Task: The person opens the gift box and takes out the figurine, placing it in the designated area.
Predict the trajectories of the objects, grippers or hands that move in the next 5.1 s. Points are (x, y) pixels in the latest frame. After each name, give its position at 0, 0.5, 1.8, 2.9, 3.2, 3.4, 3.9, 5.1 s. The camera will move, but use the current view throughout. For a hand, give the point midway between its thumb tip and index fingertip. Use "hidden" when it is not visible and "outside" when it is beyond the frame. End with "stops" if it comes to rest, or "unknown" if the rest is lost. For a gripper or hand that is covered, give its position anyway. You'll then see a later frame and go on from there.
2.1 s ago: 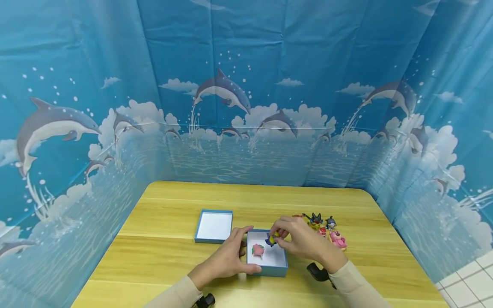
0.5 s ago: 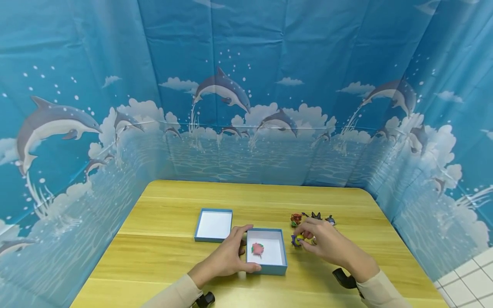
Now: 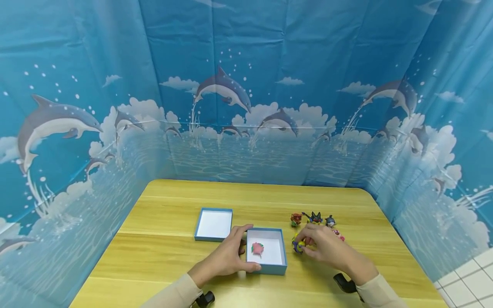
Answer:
right hand: (306, 246) (305, 250) (306, 254) (307, 248) (302, 246) (299, 244) (285, 242) (268, 253)

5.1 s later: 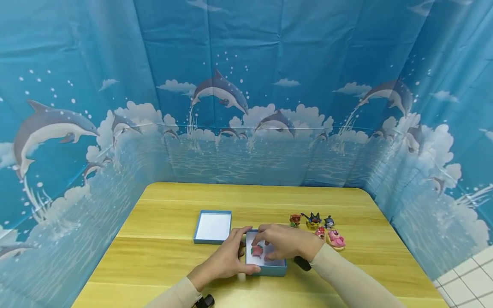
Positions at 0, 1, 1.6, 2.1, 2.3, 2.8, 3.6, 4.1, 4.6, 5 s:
pink and green figurine: (257, 251) (257, 251) (257, 251) (257, 251) (257, 251) (259, 251) (260, 249) (261, 246) (267, 243) (274, 241)
right hand: (267, 254) (264, 257) (263, 258) (263, 257) (263, 257) (263, 255) (264, 251) (266, 248) (272, 243) (281, 241)

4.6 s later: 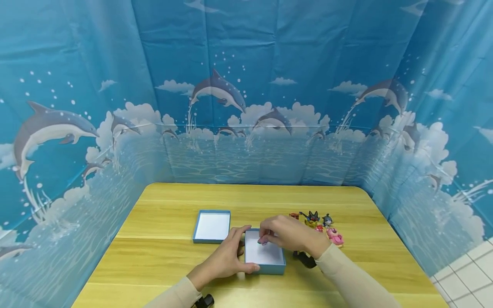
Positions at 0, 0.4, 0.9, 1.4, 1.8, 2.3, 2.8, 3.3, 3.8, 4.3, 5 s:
pink and green figurine: (263, 240) (271, 237) (287, 235) (301, 236) (311, 237) (314, 241) (317, 248) (318, 252) stops
right hand: (269, 240) (278, 238) (293, 236) (306, 236) (316, 237) (323, 243) (324, 249) (325, 252) stops

